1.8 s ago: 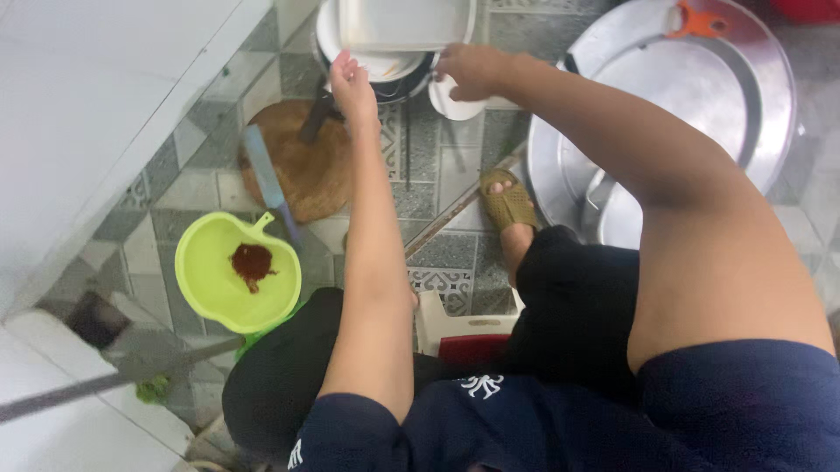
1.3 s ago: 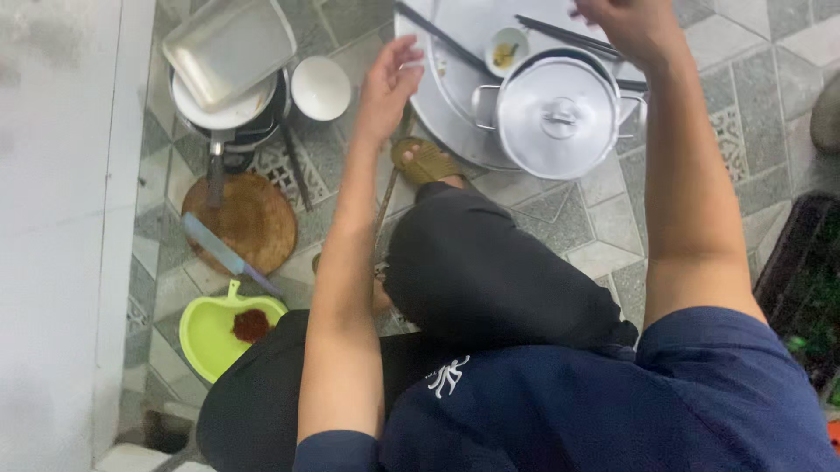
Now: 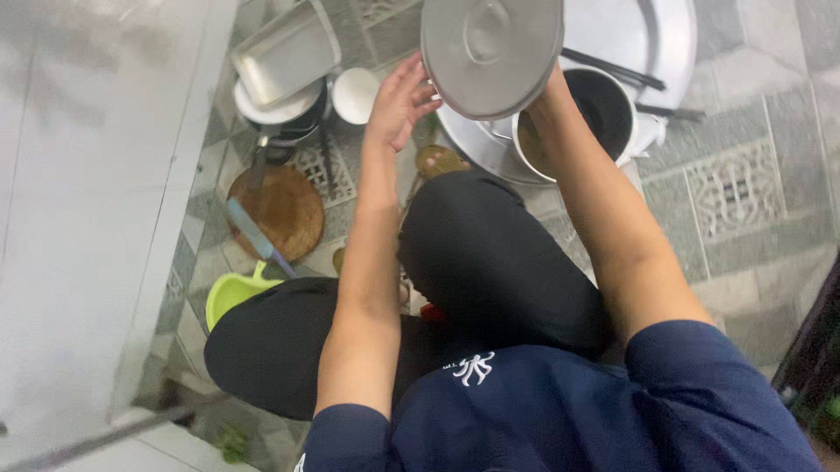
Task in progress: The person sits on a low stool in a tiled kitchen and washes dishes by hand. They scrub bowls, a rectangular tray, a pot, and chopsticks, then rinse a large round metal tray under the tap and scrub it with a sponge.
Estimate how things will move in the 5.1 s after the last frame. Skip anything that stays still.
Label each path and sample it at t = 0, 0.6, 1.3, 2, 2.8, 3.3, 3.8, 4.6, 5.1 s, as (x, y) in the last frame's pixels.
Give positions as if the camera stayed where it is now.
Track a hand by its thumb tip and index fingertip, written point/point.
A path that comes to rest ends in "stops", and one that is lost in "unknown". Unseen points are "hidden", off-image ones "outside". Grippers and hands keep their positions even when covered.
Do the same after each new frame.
round aluminium pot lid: (490, 39) (338, 77) (277, 149) (283, 135) (426, 39) (349, 74) (285, 77) (274, 66) (274, 66)
left hand: (420, 61)/(427, 44) (292, 122)/(281, 107) (241, 171)/(227, 166) (248, 164)/(238, 156) (335, 114)/(323, 100) (302, 122)/(291, 112) (289, 124)/(272, 119) (431, 81)/(426, 60) (504, 107)/(508, 107)
right hand: (511, 5)/outside (373, 64)/(363, 59) (342, 120)/(336, 119) (359, 108)/(352, 107) (454, 34)/(458, 29) (381, 57)/(381, 48) (288, 79)/(299, 66) (562, 95)/(570, 76) (644, 124)/(641, 132)

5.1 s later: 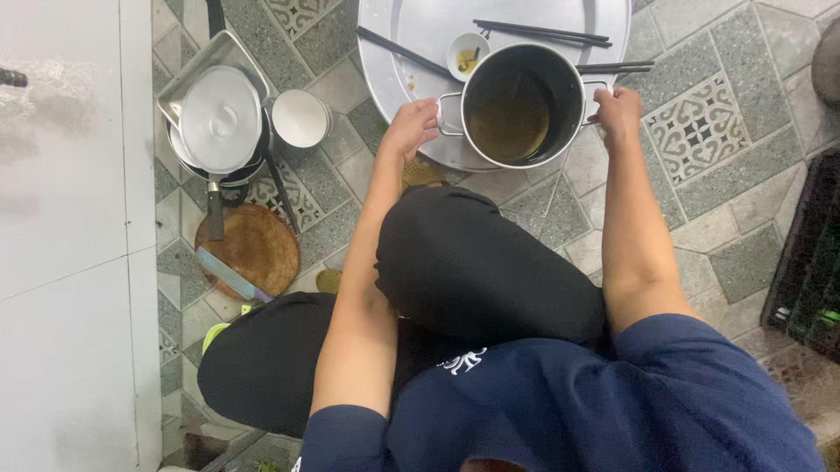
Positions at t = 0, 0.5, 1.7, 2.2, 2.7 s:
steel two-handled pot: (522, 106) (482, 78) (139, 180) (139, 257) (131, 245)
left hand: (445, 95)/(451, 91) (379, 88)/(389, 84) (146, 239)/(154, 235) (172, 274)/(170, 267) (190, 258)/(196, 254)
right hand: (589, 80)/(589, 88) (581, 36)/(578, 40) (78, 65)/(72, 69) unknown

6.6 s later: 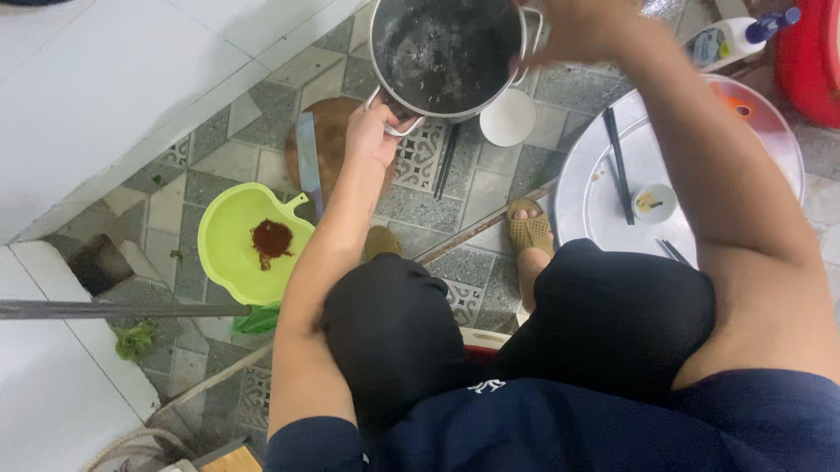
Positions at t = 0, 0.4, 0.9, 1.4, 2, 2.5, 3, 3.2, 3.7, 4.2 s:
steel two-handled pot: (446, 50) (442, 49) (312, 87) (367, 71) (466, 38) (462, 33) (463, 34) stops
small white sauce bowl: (654, 203) (654, 203) (654, 203) (654, 203) (654, 203) (654, 203) (654, 203) (654, 203) (654, 203) (640, 222)
left hand: (393, 121)/(398, 84) (395, 121)/(412, 99) (317, 147)/(327, 135) (324, 125)/(336, 121) (410, 67)/(413, 71) (408, 64)/(410, 57) (438, 76)/(434, 30) (488, 96)/(503, 35) (590, 196)/(623, 140) (556, 201)/(561, 162)

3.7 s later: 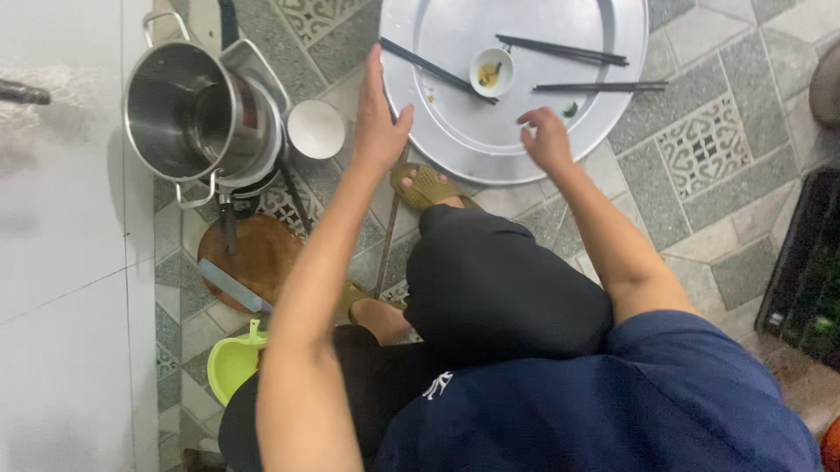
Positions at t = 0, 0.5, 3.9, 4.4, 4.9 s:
small white sauce bowl: (491, 72) (489, 74) hidden (210, 91) (233, 124)
left hand: (410, 109)/(375, 48) (407, 131)/(379, 98) unknown
right hand: (522, 130)/(519, 121) (468, 106)/(499, 32) unknown

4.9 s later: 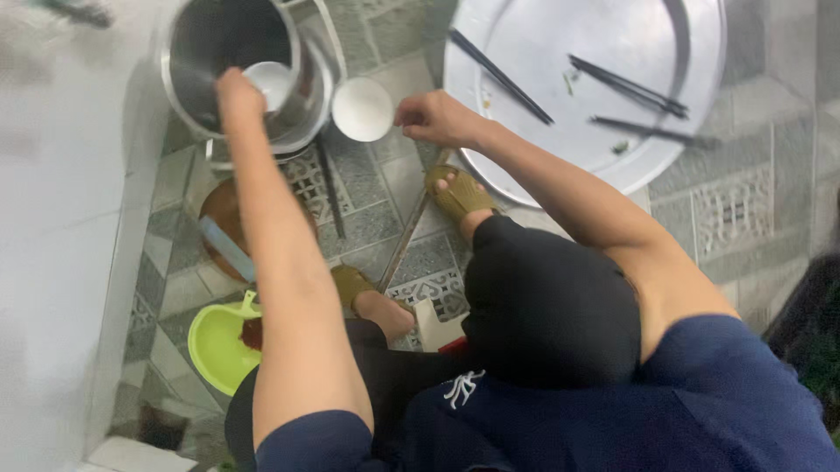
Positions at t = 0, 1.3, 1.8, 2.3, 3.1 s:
small white sauce bowl: (268, 87) (240, 70) stops
pair of black chopsticks: (500, 77) (492, 130) (531, 106) (519, 78) (428, 18)
bunch of black chopsticks: (639, 105) (639, 105) (639, 105) (643, 133) (528, 12)
left hand: (246, 79)/(244, 71) (459, 133)/(469, 121) (473, 138)/(476, 122) (467, 134)/(477, 119) (425, 85)/(432, 68)
right hand: (409, 131)/(401, 121) (510, 138)/(513, 126) unknown

